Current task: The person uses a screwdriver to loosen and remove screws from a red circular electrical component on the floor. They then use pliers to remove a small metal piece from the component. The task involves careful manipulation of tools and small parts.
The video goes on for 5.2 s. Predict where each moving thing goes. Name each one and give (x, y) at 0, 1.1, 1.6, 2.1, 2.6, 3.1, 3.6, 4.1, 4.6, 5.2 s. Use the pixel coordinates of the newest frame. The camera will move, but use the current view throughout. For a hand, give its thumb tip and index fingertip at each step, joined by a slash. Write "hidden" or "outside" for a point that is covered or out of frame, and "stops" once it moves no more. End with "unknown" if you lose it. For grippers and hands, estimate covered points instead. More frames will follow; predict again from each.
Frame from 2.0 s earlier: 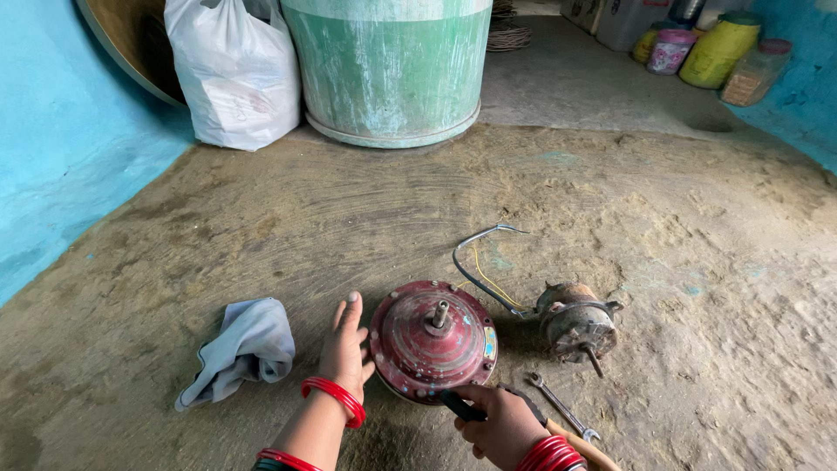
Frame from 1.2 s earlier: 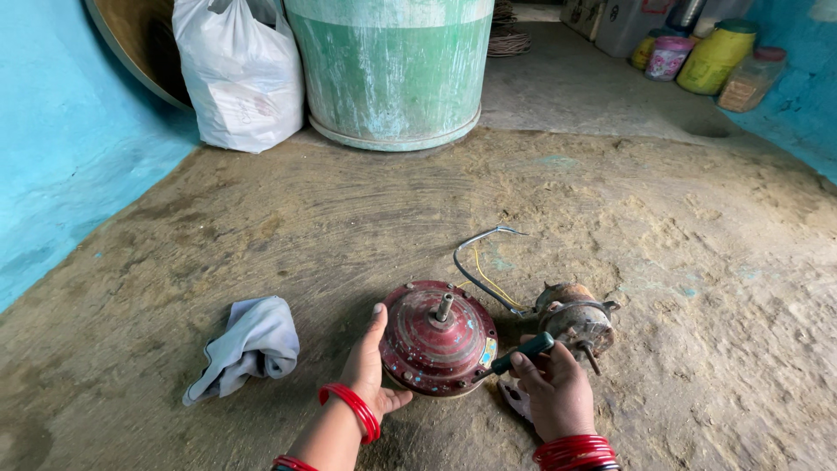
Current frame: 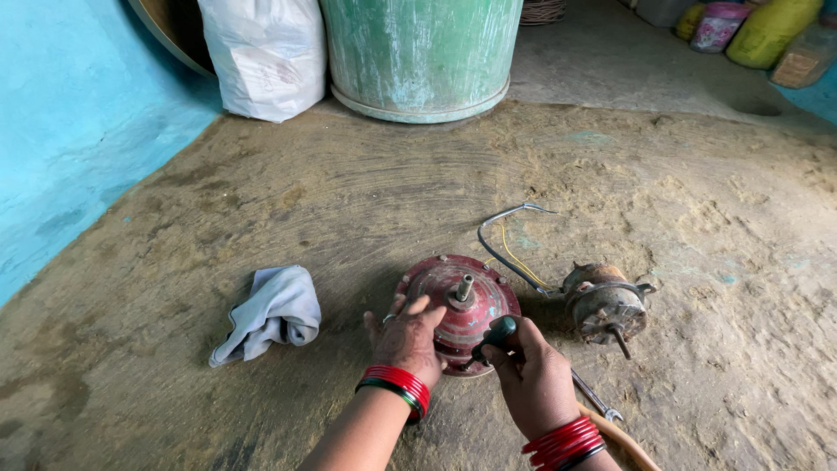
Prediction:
dark green-handled screwdriver: (494, 339) (466, 344) (476, 340) (477, 341) (483, 335) (487, 334) (492, 332) (487, 334) (470, 330) (460, 341)
left hand: (439, 364)/(440, 312) (490, 357)/(458, 337) (483, 348)/(498, 335) (493, 365)/(489, 323) (490, 351)/(483, 328) (490, 340)/(501, 320) (495, 351)/(501, 317) (491, 342)/(516, 313) (482, 338)/(484, 311) (473, 337)/(466, 322)
right hand: (486, 350)/(500, 337) (469, 372)/(476, 340) (477, 359)/(485, 341) (476, 365)/(473, 339) (479, 363)/(487, 348) (478, 363)/(486, 347) (485, 359)/(484, 338) (482, 357)/(484, 339) (492, 369)/(502, 325) (493, 412)/(492, 351)

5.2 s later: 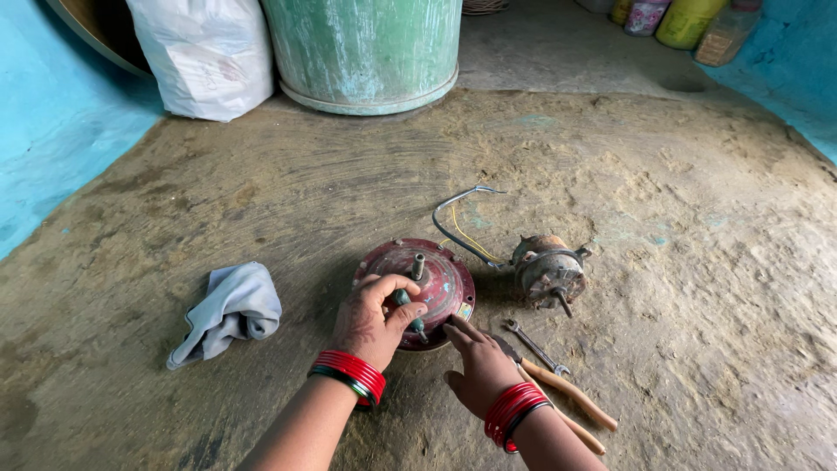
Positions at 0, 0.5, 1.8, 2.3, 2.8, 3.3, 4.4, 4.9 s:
dark green-handled screwdriver: (409, 313) (411, 308) (436, 320) (444, 313) stops
left hand: (422, 308)/(414, 294) (406, 317)/(429, 280) (345, 330)/(320, 291) (373, 367)/(368, 305) (376, 382)/(374, 316) (372, 388)/(376, 321) (374, 384)/(379, 322) (347, 296)/(341, 267)
right hand: (449, 379)/(446, 322) (457, 361)/(459, 311) (434, 316)/(431, 293) (443, 306)/(448, 283) (440, 305)/(449, 280) (433, 309)/(441, 280) (447, 301)/(455, 274) (440, 305)/(450, 281)

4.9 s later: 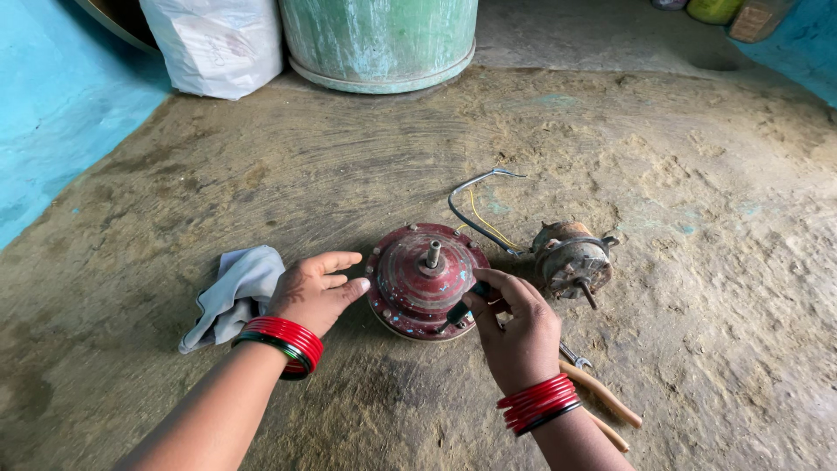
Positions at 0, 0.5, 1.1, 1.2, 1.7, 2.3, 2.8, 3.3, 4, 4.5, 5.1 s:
left hand: (367, 285)/(360, 255) (383, 314)/(379, 285) (397, 368)/(400, 314) (397, 370)/(399, 315) stops
right hand: (467, 297)/(477, 272) (462, 297)/(465, 282) (473, 293)/(486, 264) (470, 292)/(481, 265) (465, 299)/(472, 266) (466, 293)/(474, 271) (462, 302)/(467, 275) (458, 301)/(467, 276) (475, 292)/(472, 264) (474, 292)/(475, 267) (451, 313)/(478, 292)

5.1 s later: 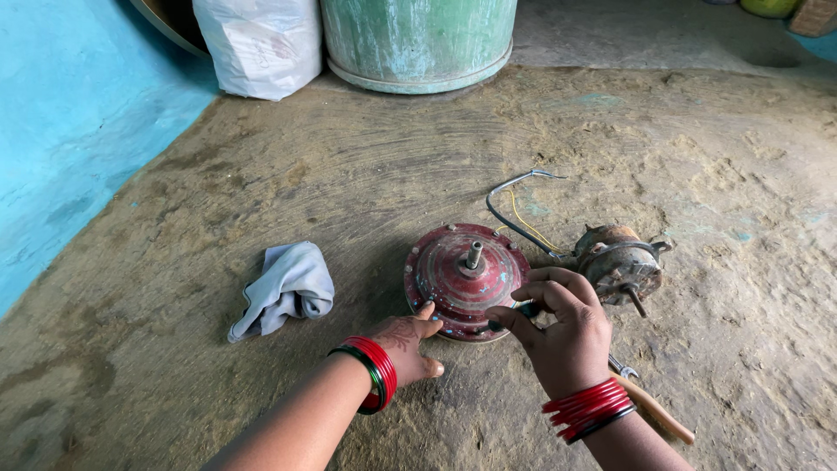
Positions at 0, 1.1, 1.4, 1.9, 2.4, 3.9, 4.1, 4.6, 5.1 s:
right hand: (492, 315)/(521, 294) (512, 296)/(527, 269) (502, 301)/(514, 278) (503, 302)/(515, 276) (500, 303)/(514, 277) (510, 300)/(526, 272) (517, 290)/(523, 265) (513, 296)/(519, 268) (520, 300)/(530, 271)

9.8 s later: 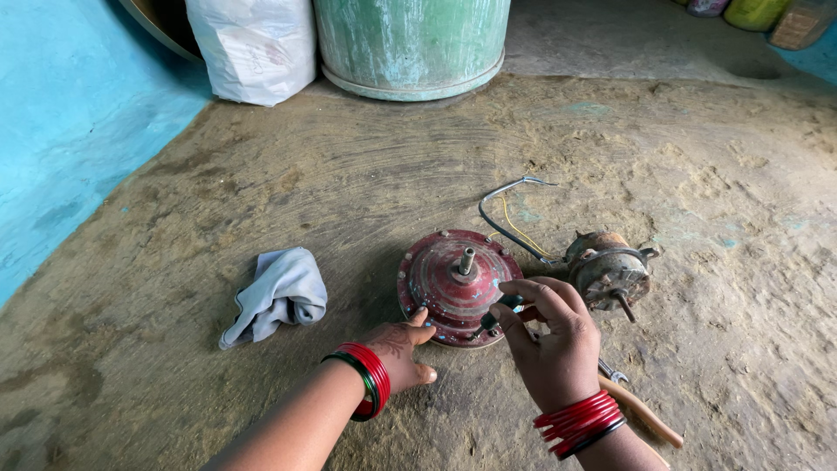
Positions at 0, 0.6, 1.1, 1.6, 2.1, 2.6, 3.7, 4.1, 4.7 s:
right hand: (497, 310)/(506, 285) (503, 308)/(511, 281) (500, 311)/(516, 286) (501, 308)/(512, 284) (505, 305)/(515, 284) (508, 305)/(513, 282) (525, 307)/(520, 268) (496, 315)/(510, 291) (511, 307)/(512, 274)

